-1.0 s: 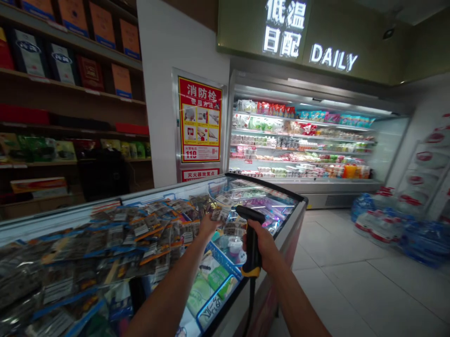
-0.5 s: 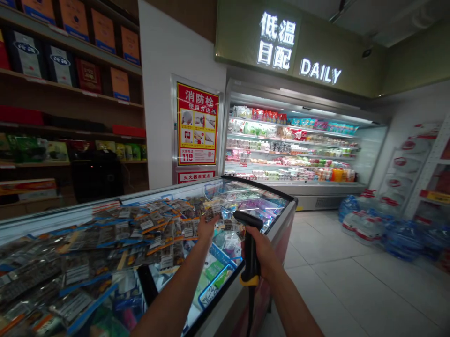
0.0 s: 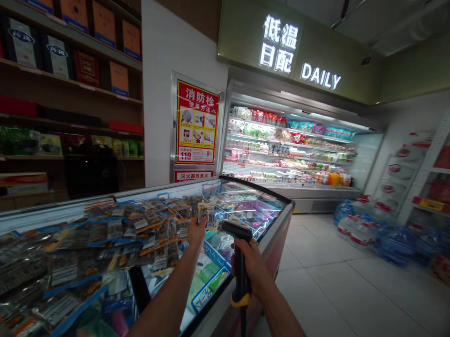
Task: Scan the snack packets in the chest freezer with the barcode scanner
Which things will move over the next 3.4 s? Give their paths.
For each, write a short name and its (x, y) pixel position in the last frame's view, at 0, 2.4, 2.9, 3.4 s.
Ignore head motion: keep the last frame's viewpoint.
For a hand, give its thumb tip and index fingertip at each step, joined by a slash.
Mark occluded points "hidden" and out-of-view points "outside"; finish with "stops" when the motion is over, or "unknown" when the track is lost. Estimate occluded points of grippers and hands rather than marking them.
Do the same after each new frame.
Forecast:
black and yellow barcode scanner: (240, 261) (251, 266) (244, 262) (250, 257)
right hand: (236, 238)/(233, 248) (245, 242)/(242, 252) (238, 238)/(236, 246) (244, 234)/(241, 244)

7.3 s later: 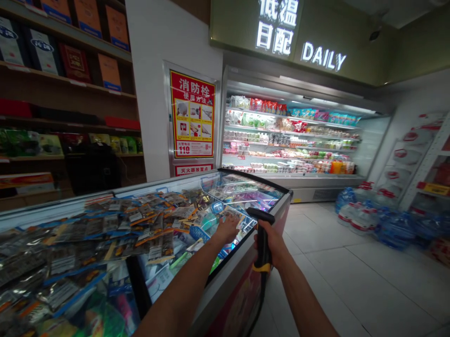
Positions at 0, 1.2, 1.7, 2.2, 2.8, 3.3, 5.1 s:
black and yellow barcode scanner: (262, 239) (265, 243) (257, 244) (236, 246) (230, 246) (223, 244) outside
clear snack packet with orange edge: (231, 219) (238, 222) (219, 211) (200, 197) (185, 197) (165, 217) hidden
left hand: (238, 230)/(241, 219) (237, 221)/(235, 216) (221, 211)/(219, 209) (204, 200)/(202, 198) (185, 199)/(183, 197) (167, 217)/(164, 206) unknown
right hand: (259, 219)/(256, 228) (262, 223)/(258, 231) (253, 223)/(250, 232) (231, 225)/(227, 234) (225, 223)/(221, 234) (219, 222)/(216, 232) unknown

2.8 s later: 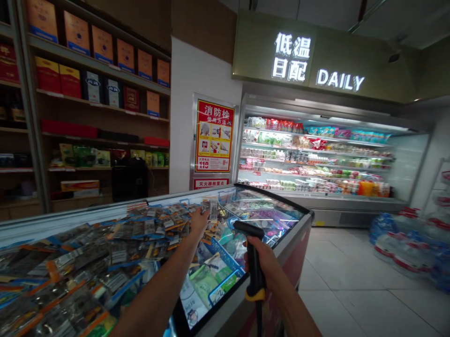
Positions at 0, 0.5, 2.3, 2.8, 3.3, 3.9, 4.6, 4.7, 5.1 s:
black and yellow barcode scanner: (253, 258) (247, 256) (38, 168) (132, 211) (178, 232) (191, 243) (203, 253) (205, 256) (207, 257)
clear snack packet with orange edge: (209, 209) (192, 225) hidden hidden (206, 227) (237, 213) (237, 217) stops
left hand: (210, 210)/(207, 209) (194, 225)/(191, 216) (2, 144)/(60, 156) unknown

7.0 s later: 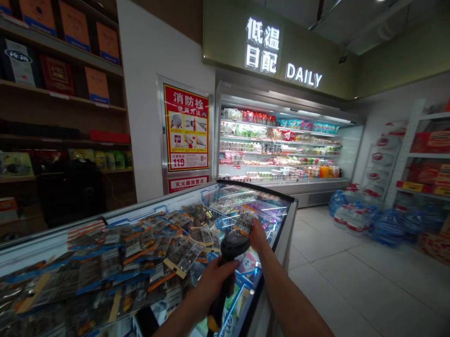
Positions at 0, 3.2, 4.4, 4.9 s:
black and yellow barcode scanner: (226, 272) (198, 286) (196, 290) (210, 295)
clear snack packet with orange edge: hidden (240, 225) (266, 239) (266, 239)
left hand: (240, 260)/(235, 268) (215, 266)/(212, 277) (212, 270)/(212, 282) (226, 279)/(227, 289)

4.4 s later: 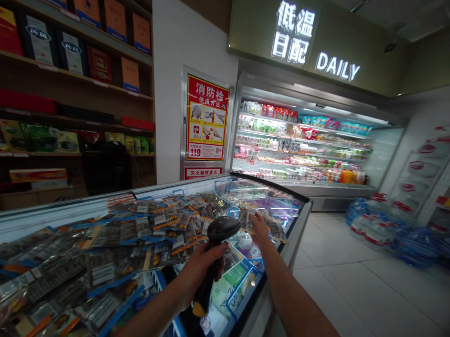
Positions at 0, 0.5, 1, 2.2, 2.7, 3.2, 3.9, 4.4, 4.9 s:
black and yellow barcode scanner: (213, 257) (224, 264) (222, 264) (204, 245) (209, 253) (218, 262) (189, 247) (188, 248) (190, 254)
clear snack packet with orange edge: (247, 219) (247, 217) (248, 214) (266, 228) stops
clear snack packet with orange edge: hidden hidden hidden (221, 260) (249, 220) (252, 217) (256, 221) (256, 223) (255, 225)
left hand: (228, 244)/(226, 254) (240, 254)/(238, 263) (236, 251)/(231, 263) (217, 231)/(218, 239) (224, 239)/(220, 252) (235, 254)/(231, 264) (204, 229)/(204, 244) (203, 231)/(203, 247) (205, 236)/(204, 251)

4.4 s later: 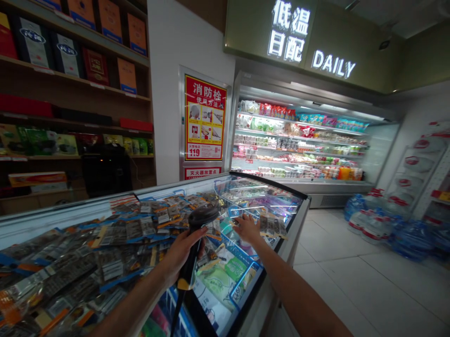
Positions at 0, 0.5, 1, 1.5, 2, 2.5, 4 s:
black and yellow barcode scanner: (194, 243) (197, 248) (192, 253) (208, 259) (207, 260) (188, 250) (202, 257)
clear snack packet with orange edge: hidden (218, 234) (237, 214) (242, 217) (243, 218) (253, 218) hidden
left hand: (208, 227)/(208, 242) (210, 231)/(209, 246) (208, 235)/(207, 247) (222, 246)/(220, 254) (224, 248)/(220, 256) (203, 232)/(203, 245) (217, 250)/(213, 259)
right hand: (237, 226)/(237, 220) (206, 229)/(219, 225) (243, 213)/(248, 206) (250, 208)/(250, 205) (250, 208)/(251, 204) (258, 204)/(259, 200) (251, 209)/(251, 210)

